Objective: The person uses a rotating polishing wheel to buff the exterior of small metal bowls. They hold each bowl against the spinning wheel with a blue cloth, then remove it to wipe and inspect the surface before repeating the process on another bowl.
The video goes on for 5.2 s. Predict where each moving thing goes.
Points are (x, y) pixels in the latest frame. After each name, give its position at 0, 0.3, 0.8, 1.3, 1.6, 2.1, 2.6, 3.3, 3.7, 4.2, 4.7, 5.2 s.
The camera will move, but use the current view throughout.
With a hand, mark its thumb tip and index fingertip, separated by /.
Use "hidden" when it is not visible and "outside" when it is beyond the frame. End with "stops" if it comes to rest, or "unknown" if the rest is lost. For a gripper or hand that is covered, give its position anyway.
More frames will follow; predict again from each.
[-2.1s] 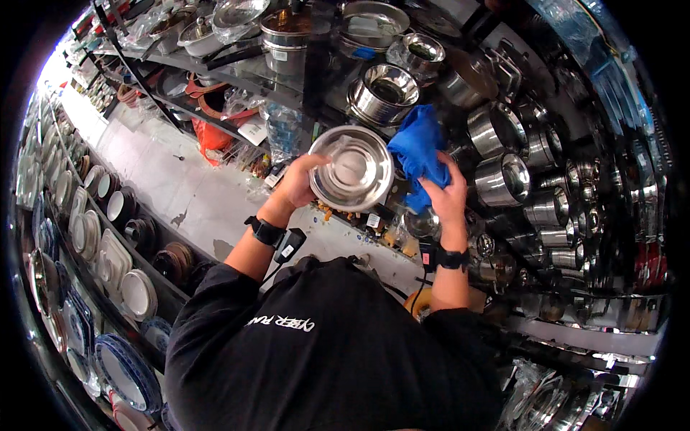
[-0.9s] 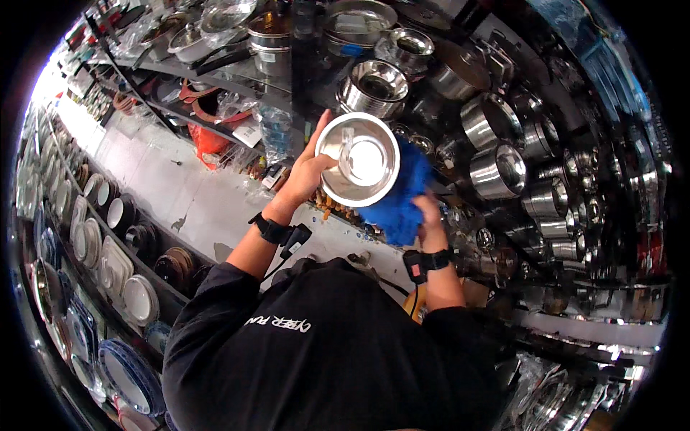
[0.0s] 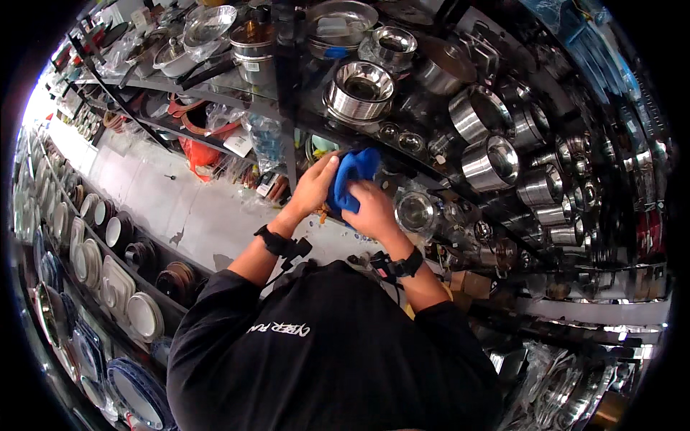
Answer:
blue cloth: (351, 176) (354, 190) (417, 140) (425, 143) (425, 143) (425, 143) (425, 143) (425, 143) (425, 143) (425, 143) (425, 143) (411, 138)
small steel bowl: (336, 183) (338, 173) (353, 161) (370, 90) (366, 79) stops
small steel bowl: hidden hidden hidden hidden hidden hidden (435, 309) (435, 309) (429, 307) (463, 308) (488, 247) (369, 170)
left hand: (336, 160)/(342, 157) (322, 155)/(328, 151) (317, 145)/(333, 135) (341, 76)/(342, 69) (339, 67)/(334, 59) (353, 74)/(354, 58) (435, 240)/(434, 241) (428, 273)/(428, 268) (420, 270)/(418, 267) (434, 270)/(431, 269) (458, 225)/(460, 230) (328, 151)/(351, 153)
right hand: (347, 210)/(344, 185) (385, 219)/(372, 199) (413, 144)/(426, 124) (392, 104)/(392, 100) (390, 91)/(390, 88) (394, 112)/(400, 103) (434, 268)/(427, 271) (407, 310)/(405, 314) (401, 311)/(399, 315) (440, 317)/(439, 316) (472, 267)/(471, 258) (408, 145)/(427, 120)

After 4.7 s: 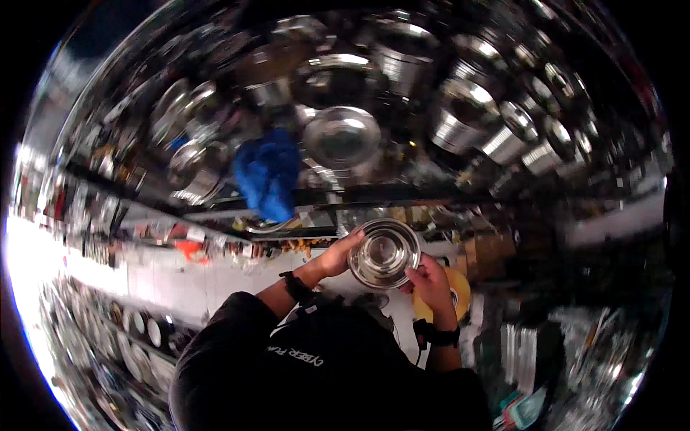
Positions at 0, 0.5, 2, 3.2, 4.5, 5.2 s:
blue cloth: (267, 173) (263, 175) (218, 232) (252, 230) (252, 245) (224, 242)
small steel bowl: (384, 253) (211, 247) (189, 241) (183, 242) (219, 248) (216, 241)
left hand: (361, 232)/(378, 231) (199, 236)/(219, 225) (182, 230)/(190, 215) (180, 249)/(169, 217) (201, 245)/(208, 230) (197, 232)/(206, 222)
right hand: (408, 269)/(406, 256) (262, 185)/(263, 149) (216, 242)/(208, 222) (250, 237)/(251, 213) (250, 256)/(248, 230) (226, 263)/(217, 247)

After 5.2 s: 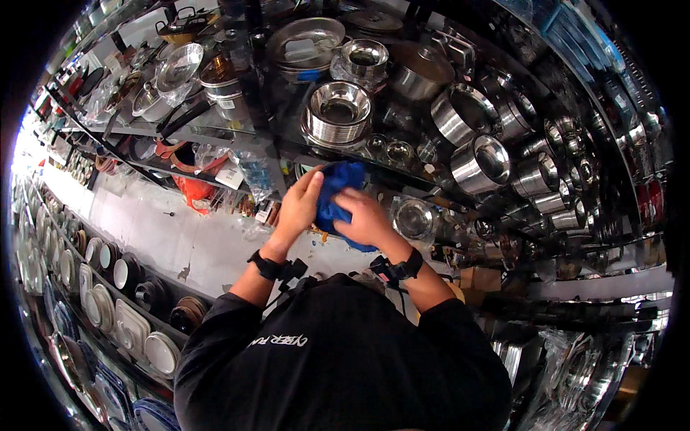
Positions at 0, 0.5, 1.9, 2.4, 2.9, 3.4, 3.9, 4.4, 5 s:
blue cloth: (342, 197) (426, 141) (414, 156) (414, 156) (414, 156) (414, 156) (414, 156) (414, 156) (403, 147)
small steel bowl: (329, 194) (332, 190) (340, 104) stops
small steel bowl: hidden hidden hidden (448, 310) (448, 310) (427, 309) (435, 312) (471, 254) (345, 198)
left hand: (319, 175)/(321, 169) (299, 179)/(312, 164) (323, 97)/(314, 75) (429, 248)/(429, 248) (436, 274)/(432, 272) (417, 274)/(412, 272) (429, 275)/(425, 274) (470, 237)/(468, 238) (306, 180)/(334, 177)
right hand: (339, 221)/(334, 200) (420, 151)/(432, 128) (376, 118)/(382, 108) (432, 266)/(425, 268) (428, 314)/(424, 317) (410, 310)/(406, 315) (416, 318)/(419, 323) (478, 268)/(474, 265) (390, 159)/(407, 129)

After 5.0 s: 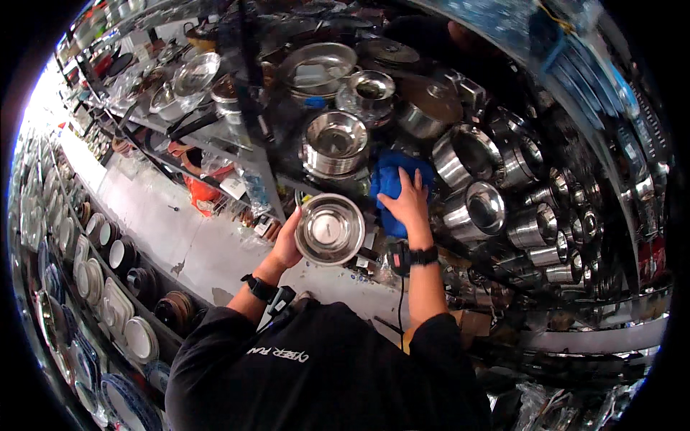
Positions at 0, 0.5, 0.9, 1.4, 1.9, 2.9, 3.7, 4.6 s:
blue cloth: (397, 185) (333, 221) (326, 228) (337, 221) (357, 203) (359, 276) (352, 250) (328, 228)
small steel bowl: (329, 230) (311, 216) (310, 212) (323, 207) (299, 207) (332, 229) (304, 204) (314, 217)
left hand: (295, 206)/(323, 207) (297, 205)/(305, 191) (303, 202)/(310, 191) (312, 203)/(317, 188) (280, 210)/(293, 186) (313, 217)/(308, 166) (284, 207)/(290, 182) (307, 198)/(316, 191)
right hand: (382, 196)/(403, 167) (330, 230)/(342, 206) (318, 241)/(320, 216) (324, 232)/(330, 203) (355, 222)/(364, 192) (345, 236)/(333, 225) (367, 255)/(363, 231) (318, 243)/(320, 216)

